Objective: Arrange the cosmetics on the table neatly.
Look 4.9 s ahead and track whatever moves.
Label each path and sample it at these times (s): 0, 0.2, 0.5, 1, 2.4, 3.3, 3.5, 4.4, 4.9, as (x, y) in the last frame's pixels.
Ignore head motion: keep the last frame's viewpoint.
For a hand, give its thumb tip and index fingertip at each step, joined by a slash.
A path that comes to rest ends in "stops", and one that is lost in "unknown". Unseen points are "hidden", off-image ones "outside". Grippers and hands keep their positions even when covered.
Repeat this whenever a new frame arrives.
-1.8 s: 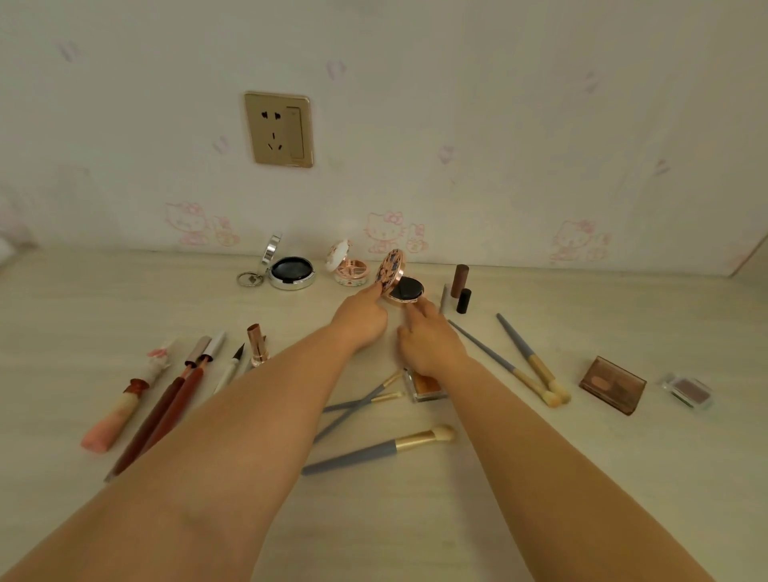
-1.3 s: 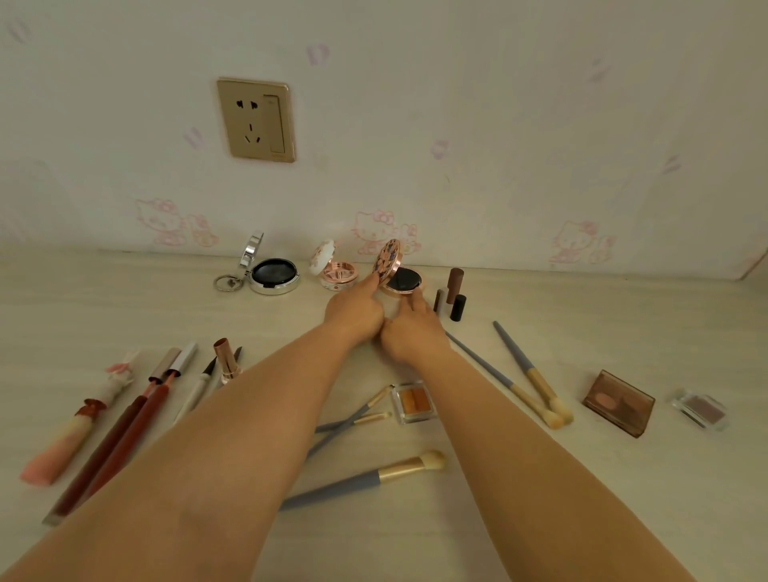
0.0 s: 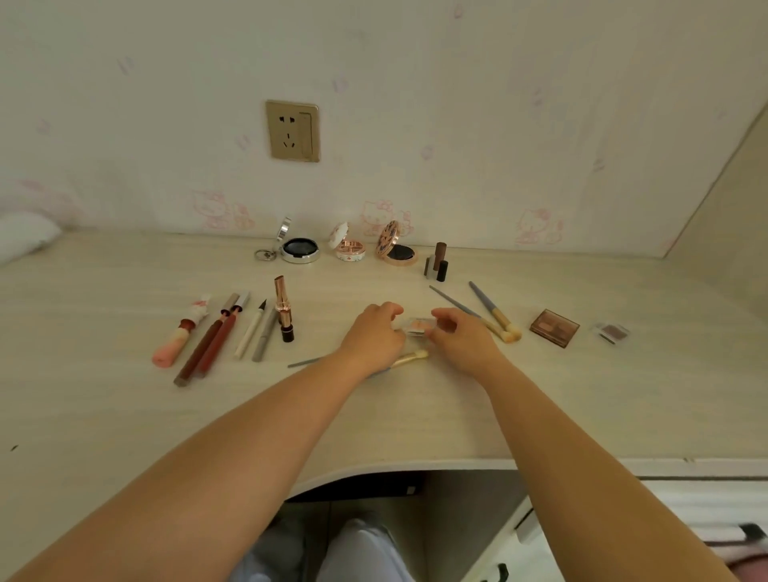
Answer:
orange eyeshadow in clear case: (419, 326) (435, 313) (405, 286) (361, 280) (354, 282) (354, 275) (354, 280) (357, 284) (360, 253)
left hand: (397, 329)/(399, 307) (417, 329)/(414, 296) (412, 285)/(415, 270) (369, 302)/(363, 265) (362, 296)/(364, 259) (356, 258)/(354, 243) (367, 297)/(368, 241) (365, 311)/(364, 254) (365, 273)/(359, 229)
right hand: (425, 327)/(431, 310) (441, 307)/(437, 308) (424, 278)/(402, 287) (360, 269)/(337, 281) (352, 261)/(333, 287) (348, 272)/(343, 279) (354, 267)/(336, 273) (356, 279)/(340, 286) (363, 250)/(339, 263)

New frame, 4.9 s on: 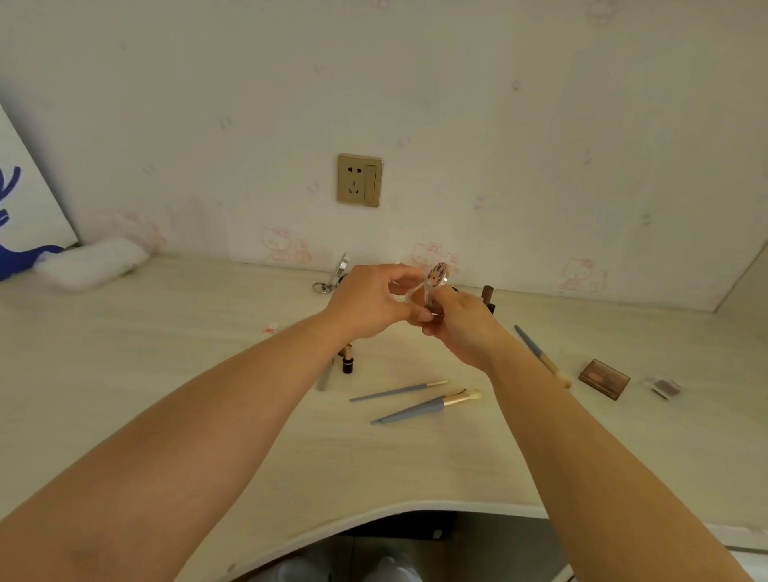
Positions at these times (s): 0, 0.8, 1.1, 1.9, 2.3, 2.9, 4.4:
orange eyeshadow in clear case: (426, 296) (358, 257) (343, 280) (347, 304) stops
brown eyeshadow palette: (604, 378) (604, 378) (604, 378) (604, 378) (604, 378) (604, 378) (564, 347)
left hand: (432, 315)/(425, 274) (358, 250)/(354, 231) (340, 279)/(338, 262) (341, 307)/(338, 289) (330, 286)/(328, 261) (529, 362)/(538, 352) (577, 380)/(560, 332)
right hand: (429, 293)/(407, 304) (364, 261)/(360, 258) (344, 292)/(351, 276) (346, 308)/(357, 294) (367, 303)/(374, 294) (559, 373)/(548, 361) (573, 348)/(551, 349)

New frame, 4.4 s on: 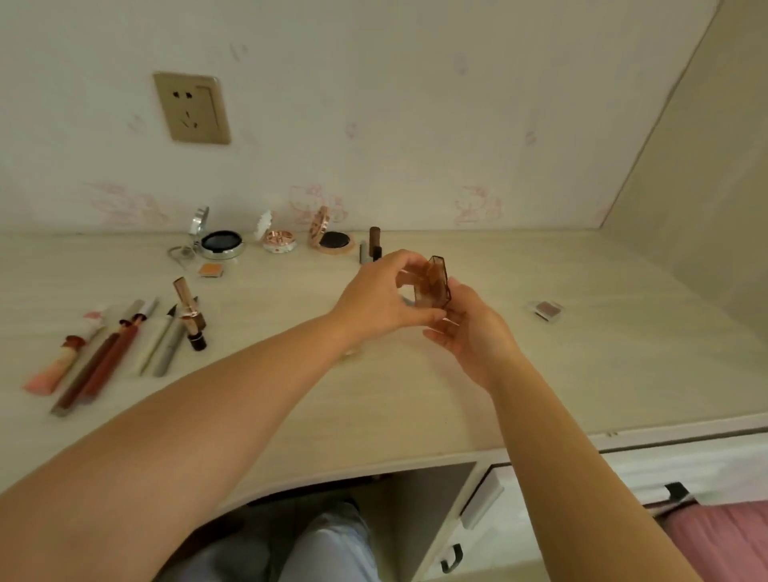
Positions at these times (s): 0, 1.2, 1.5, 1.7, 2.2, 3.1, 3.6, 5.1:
brown eyeshadow palette: (432, 284) (272, 269) (265, 229) (262, 225) (263, 253) (268, 265) stops
mauve eyeshadow in clear case: (546, 311) (546, 311) (546, 311) (546, 311) (546, 311) (546, 311) (546, 311) (519, 308)
left hand: (444, 318)/(428, 268) (256, 283)/(250, 233) (243, 241)/(242, 191) (239, 237)/(242, 192) (246, 264)/(250, 232) (253, 272)/(256, 236) (280, 228)/(290, 215) (517, 313)/(518, 293)
right hand: (440, 284)/(417, 288) (294, 259)/(255, 265) (286, 229)/(270, 227) (280, 224)/(278, 210) (270, 268)/(282, 238) (277, 278)/(291, 249) (345, 277)/(347, 269) (524, 319)/(522, 312)

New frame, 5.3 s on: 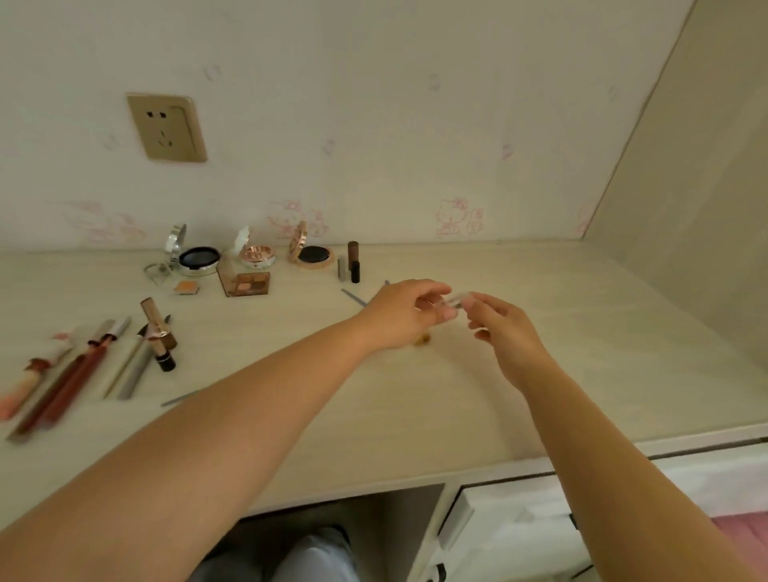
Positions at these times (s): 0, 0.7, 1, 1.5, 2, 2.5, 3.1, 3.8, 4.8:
mauve eyeshadow in clear case: (455, 302) (206, 328) (172, 331) (206, 302) (253, 305) (284, 308) (299, 310) (306, 300) (302, 284)
left hand: (457, 312)/(455, 289) (236, 352)/(237, 305) (211, 351)/(211, 311) (237, 314)/(226, 296) (275, 316)/(270, 304) (285, 311)/(280, 280) (301, 309)/(293, 283) (291, 291)/(281, 281) (284, 306)/(279, 300)
right hand: (461, 304)/(454, 303) (228, 322)/(214, 332) (198, 320)/(178, 335) (231, 291)/(204, 315) (274, 293)/(250, 321) (303, 303)/(273, 309) (304, 321)/(313, 292) (309, 303)/(322, 286) (318, 294)/(320, 295)

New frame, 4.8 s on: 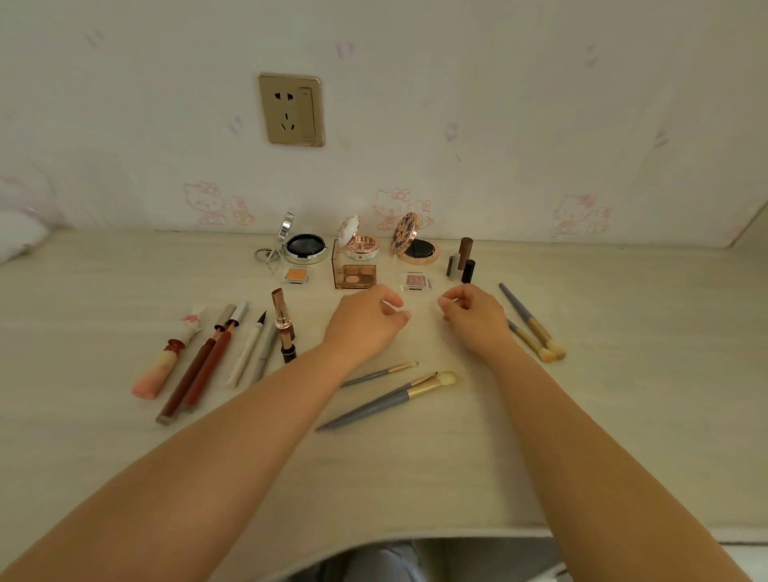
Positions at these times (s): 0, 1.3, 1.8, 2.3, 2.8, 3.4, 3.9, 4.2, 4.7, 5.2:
thick blue-handled makeup brush: (390, 401) (399, 390) (379, 358) (398, 367) (410, 343) stops
thin blue-handled makeup brush: (370, 377) (377, 382) (357, 334) (353, 341) (348, 345) (340, 350) stops
thin fine-tipped blue makeup brush: (386, 396) (397, 385) (380, 356) (378, 350) stops
long slim blue makeup brush: (521, 335) (521, 335) (521, 335) (521, 335) (521, 335) (512, 329) (497, 351) (486, 385) (459, 370) (460, 365)
thick blue-handled makeup brush: (530, 320) (530, 320) (530, 320) (530, 320) (530, 320) (530, 322) (599, 349) (556, 378) (497, 367) (488, 360)
left hand: (408, 306)/(399, 299) (371, 382)/(375, 369) (367, 354)/(366, 329) (353, 355)/(365, 331) (384, 337)/(396, 311) (503, 314)/(518, 306) (500, 342)/(498, 333) (490, 359)/(484, 354) (472, 369)/(455, 341) (472, 362)/(464, 330)
right hand: (440, 296)/(439, 297) (397, 361)/(421, 369) (379, 324)/(404, 337) (396, 329)/(420, 335) (478, 324)/(486, 314) (546, 325)/(518, 317) (594, 334)/(588, 334) (555, 354)/(568, 368) (492, 336)/(507, 354) (480, 329)/(495, 346)

